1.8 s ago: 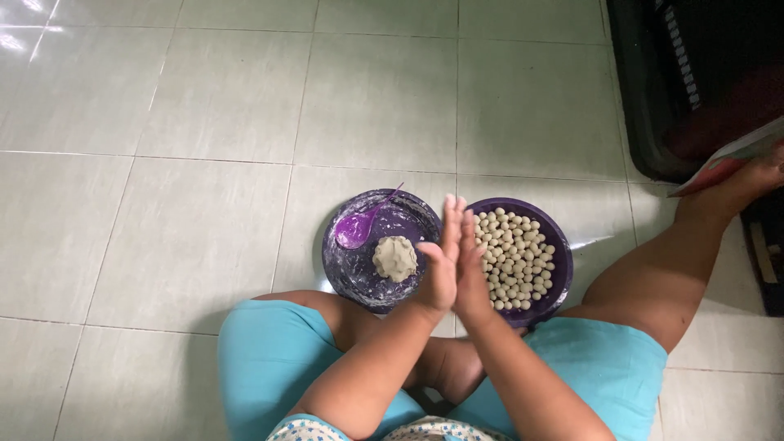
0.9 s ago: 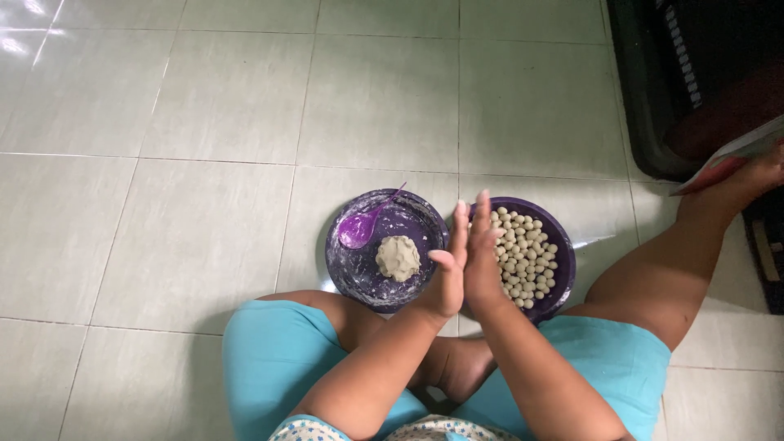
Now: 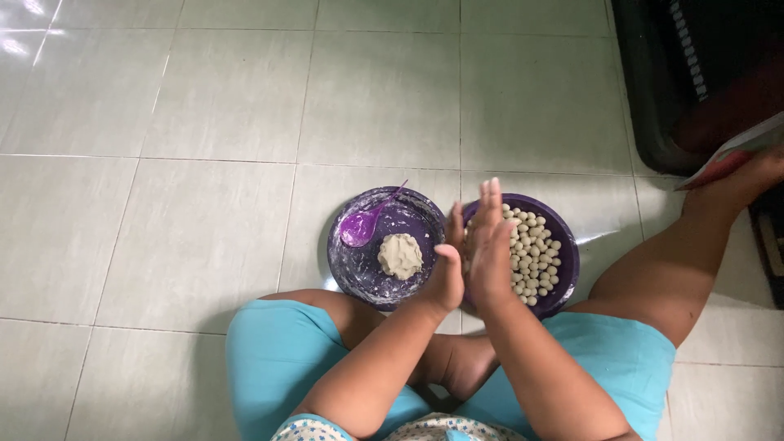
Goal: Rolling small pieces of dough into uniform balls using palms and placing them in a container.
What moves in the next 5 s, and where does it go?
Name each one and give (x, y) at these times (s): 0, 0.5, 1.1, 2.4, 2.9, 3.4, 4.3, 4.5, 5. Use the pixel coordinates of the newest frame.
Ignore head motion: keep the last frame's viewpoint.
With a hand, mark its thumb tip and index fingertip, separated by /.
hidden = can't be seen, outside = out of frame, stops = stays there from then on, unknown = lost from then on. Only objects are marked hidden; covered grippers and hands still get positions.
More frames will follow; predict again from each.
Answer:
small dough piece: hidden hidden hidden hidden hidden hidden hidden (537, 278) (544, 297)
left hand: (447, 245)/(463, 199) (435, 254)/(458, 207) (430, 251)/(456, 201) unknown
right hand: (512, 227)/(503, 189) (519, 227)/(492, 183) (504, 224)/(486, 186) (475, 246)/(459, 212) (475, 249)/(464, 209) (471, 240)/(465, 206) (547, 230)/(520, 229) (572, 241)/(544, 248) (566, 256)/(551, 263)

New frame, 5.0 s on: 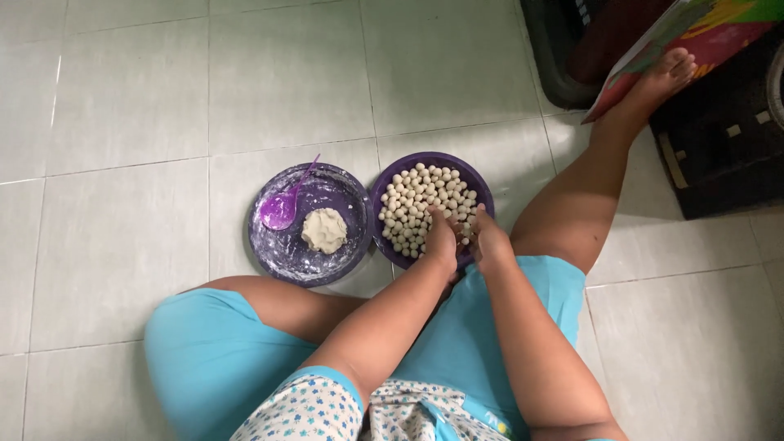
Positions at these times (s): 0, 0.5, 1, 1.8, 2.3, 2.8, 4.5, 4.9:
small dough piece: hidden hidden hidden hidden (345, 190) (316, 208) (368, 211) hidden
left hand: (430, 209)/(457, 217) (391, 185)/(416, 192) (310, 197)/(306, 194) (317, 226)/(319, 210) (315, 221)/(320, 212) (267, 181)/(324, 160) (303, 187)/(354, 137) (328, 207)/(366, 150)
right hand: (472, 196)/(466, 207) (439, 203)/(445, 204) (339, 210)/(342, 199) (344, 209)/(338, 202) (343, 194)/(346, 188) (317, 208)/(321, 196) (395, 166)/(380, 138) (393, 169)/(376, 137)

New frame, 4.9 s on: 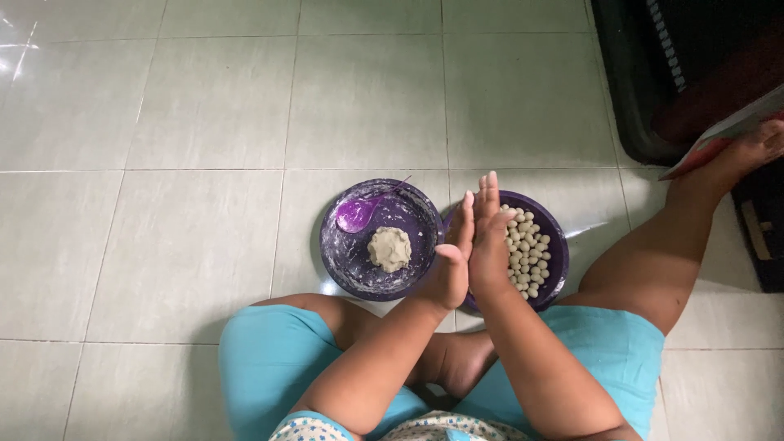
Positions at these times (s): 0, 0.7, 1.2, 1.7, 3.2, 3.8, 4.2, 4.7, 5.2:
left hand: (437, 250)/(468, 194) (409, 240)/(452, 188) (408, 236)/(436, 187) (421, 235)/(451, 192) (431, 248)/(465, 193) (415, 233)/(449, 191) (440, 250)/(464, 202) (419, 253)/(452, 199) (424, 249)/(456, 200)
right hand: (508, 220)/(479, 182) (450, 242)/(461, 201) (512, 210)/(485, 171) (487, 227)/(477, 196) (478, 220)/(478, 191) (479, 241)/(468, 207) (493, 239)/(473, 201) (499, 234)/(475, 191) (512, 230)/(483, 182)

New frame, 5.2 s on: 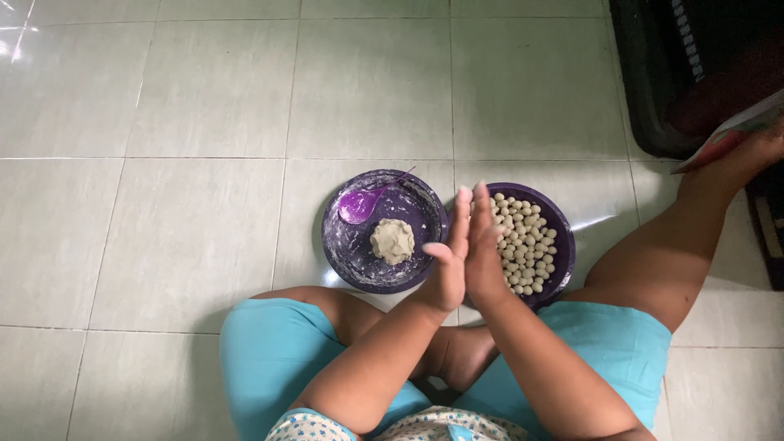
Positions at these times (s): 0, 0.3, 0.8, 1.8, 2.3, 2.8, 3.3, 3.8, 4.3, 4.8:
left hand: (428, 245)/(461, 193) (442, 237)/(456, 189) (426, 227)/(442, 181) (430, 233)/(444, 180) (417, 244)/(457, 179) (427, 243)/(463, 184) (420, 235)/(452, 183) (427, 246)/(465, 186) (431, 243)/(464, 188) (438, 240)/(469, 187)
right hand: (519, 227)/(489, 176) (535, 230)/(501, 173) (516, 242)/(475, 185) (473, 249)/(466, 209) (481, 237)/(469, 199) (484, 240)/(467, 201) (498, 228)/(484, 188) (497, 242)/(479, 201) (496, 247)/(475, 207) (499, 215)/(497, 182)

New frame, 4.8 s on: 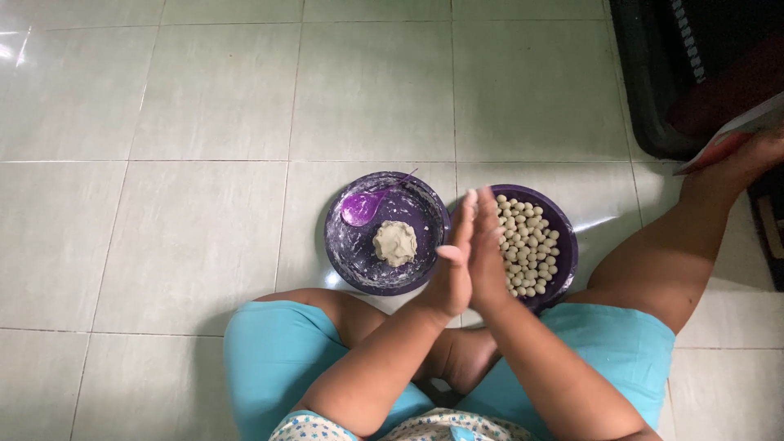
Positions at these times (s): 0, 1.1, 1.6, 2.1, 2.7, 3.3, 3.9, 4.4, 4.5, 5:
small dough piece: hidden hidden hidden hidden hidden (423, 239) (425, 251) (406, 260) (399, 257) hidden
left hand: (438, 247)/(469, 193) (435, 225)/(475, 224) (445, 216)/(453, 222) (401, 252)/(397, 231) (396, 262)/(392, 233) (393, 261)/(387, 233) (394, 260)/(386, 231) (364, 213)/(418, 200) (353, 216)/(414, 200) (363, 226)/(416, 192)
right hand: (500, 221)/(498, 189) (534, 245)/(500, 240) (495, 236)/(480, 233) (420, 250)/(427, 232) (412, 239)/(410, 234) (418, 241)/(417, 233) (425, 241)/(425, 238) (406, 260)/(406, 251) (400, 258)/(403, 244) (424, 219)/(419, 201)

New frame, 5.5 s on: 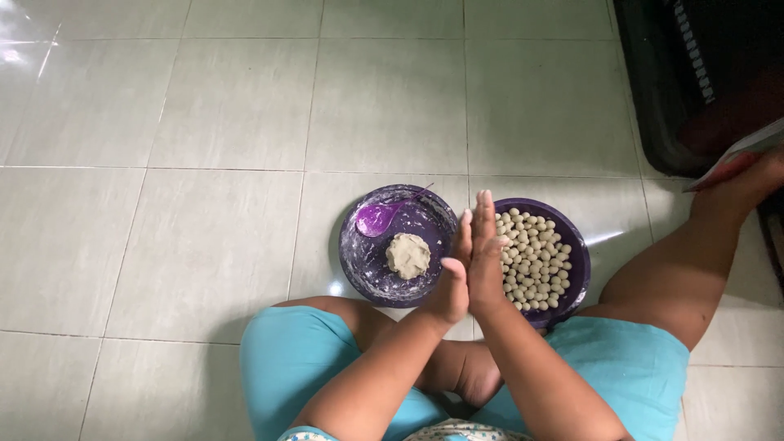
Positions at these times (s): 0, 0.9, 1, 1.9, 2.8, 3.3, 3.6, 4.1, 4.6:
left hand: (444, 260)/(467, 211) (466, 255)/(479, 202) (480, 266)/(495, 208) (437, 251)/(456, 207) (436, 254)/(464, 207) (443, 259)/(469, 210) (442, 256)/(461, 210) (449, 264)/(464, 214) (462, 281)/(481, 229)
right hand: (478, 236)/(471, 212) (508, 262)/(497, 227) (524, 255)/(510, 218) (484, 262)/(478, 228) (480, 254)/(473, 223) (498, 260)/(474, 224) (518, 250)/(489, 207) (499, 258)/(488, 227) (517, 261)/(490, 232)

